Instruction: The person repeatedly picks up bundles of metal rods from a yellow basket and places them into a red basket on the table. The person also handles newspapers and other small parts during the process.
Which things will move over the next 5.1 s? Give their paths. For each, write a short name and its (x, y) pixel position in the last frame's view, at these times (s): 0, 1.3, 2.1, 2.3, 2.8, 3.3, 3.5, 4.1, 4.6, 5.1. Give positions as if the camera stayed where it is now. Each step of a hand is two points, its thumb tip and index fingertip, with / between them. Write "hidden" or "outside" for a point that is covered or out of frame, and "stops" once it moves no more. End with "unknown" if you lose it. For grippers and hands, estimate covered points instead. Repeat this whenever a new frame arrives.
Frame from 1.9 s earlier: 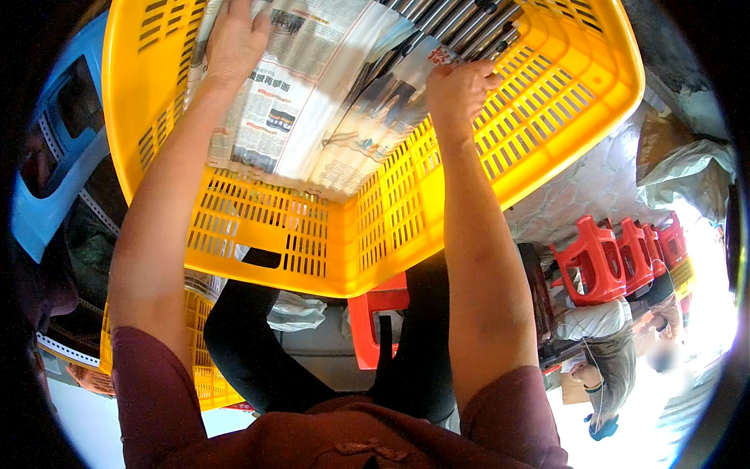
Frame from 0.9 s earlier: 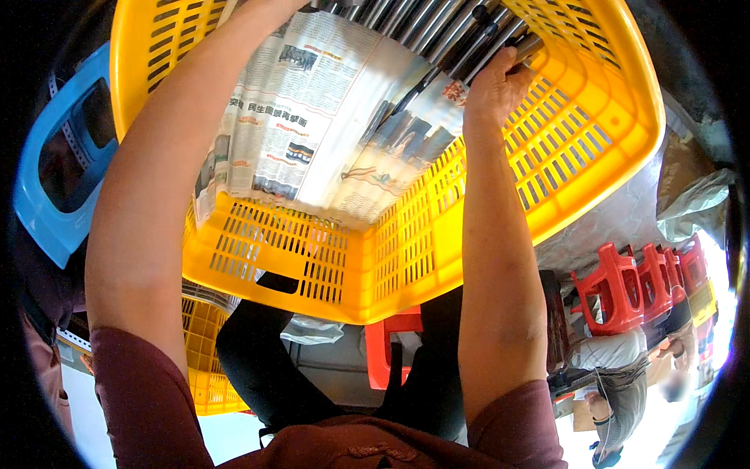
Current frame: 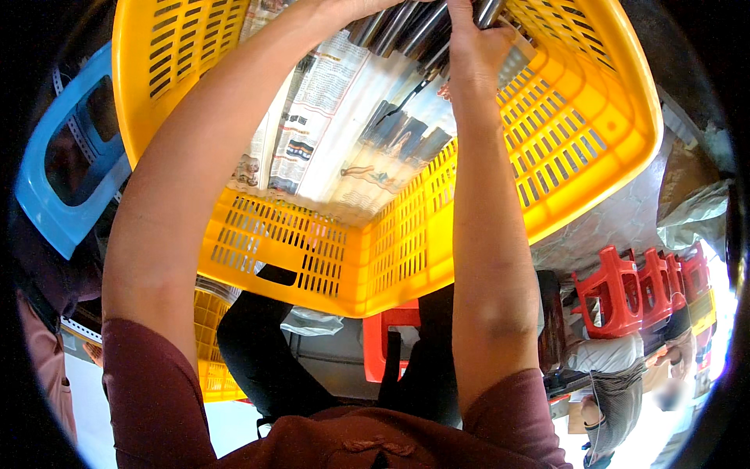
bundle of metal rods: (410, 21) (363, 36) (306, 146) (286, 253) outside outside outside (243, 464) (228, 454) (217, 441)
left hand: outside outside (280, 153)/(296, 106) (254, 299)/(255, 200) outside/(281, 462) outside outside outside/(229, 447) (224, 463)/(217, 440) (216, 449)/(216, 428)
right hand: outside outside (295, 157)/(326, 95) (264, 313)/(296, 196) outside/(360, 464) outside outside outside/(230, 449) (217, 463)/(212, 438) (206, 449)/(206, 421)

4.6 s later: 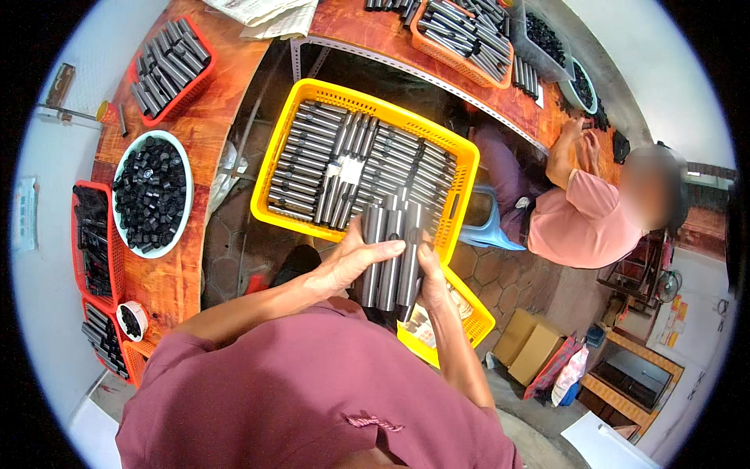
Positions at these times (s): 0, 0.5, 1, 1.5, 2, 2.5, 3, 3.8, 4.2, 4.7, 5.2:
bundle of metal rods: (393, 254) (408, 246) (405, 221) (502, 24) (503, 11) (485, 13) (477, 12) outside hidden hidden hidden
left hand: (400, 246)/(385, 217) (406, 234)/(385, 217) (402, 204)/(388, 196) (503, 7)/(497, 17) outside outside outside outside (330, 145)/(324, 134) (408, 278)/(414, 248) (391, 241)/(395, 216)
right hand: (423, 247)/(404, 226) (425, 225)/(401, 212) (421, 198)/(404, 195) (518, 8)/(491, 10) outside outside outside outside (434, 67)/(439, 49) (414, 305)/(412, 304) (402, 309)/(389, 316)

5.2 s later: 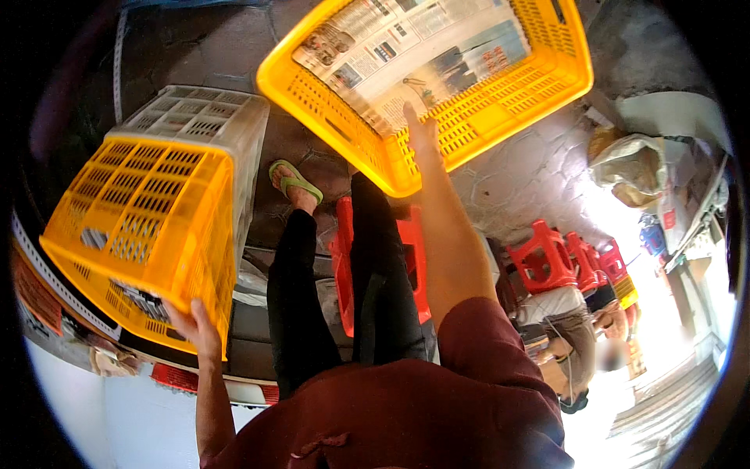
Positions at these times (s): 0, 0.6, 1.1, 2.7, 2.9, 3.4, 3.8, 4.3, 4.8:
newspaper sheet: (410, 59) (403, 72) (398, 77) (408, 49) (407, 54) (409, 57) (409, 57) (513, 129) (476, 161)
left hand: (192, 298)/(163, 286) (162, 321)/(146, 308) (160, 322)/(143, 308) (184, 334)/(161, 318) (182, 335)/(161, 317) (189, 339)/(160, 323) (188, 334)/(163, 318) (187, 293)/(157, 271) (415, 226)/(419, 180)
right hand: (405, 105)/(420, 118) (437, 91)/(443, 95) (423, 94)/(433, 103) (357, 11)/(383, 22) (356, 13)/(366, 25) (367, 28)/(389, 32) (366, 28)/(375, 33) (475, 163)/(470, 167) (457, 187)/(454, 186)

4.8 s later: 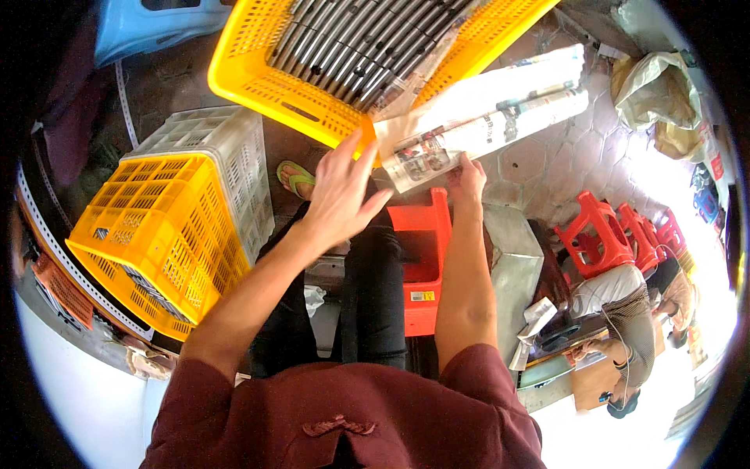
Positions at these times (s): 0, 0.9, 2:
newspaper sheet: (480, 121) (429, 116) (429, 116)
left hand: (383, 191)/(367, 136) (297, 54)/(280, 44) (324, 54)/(302, 31)
right hand: (463, 153)/(460, 153) (356, 77)/(383, 91) (348, 73)/(366, 75)

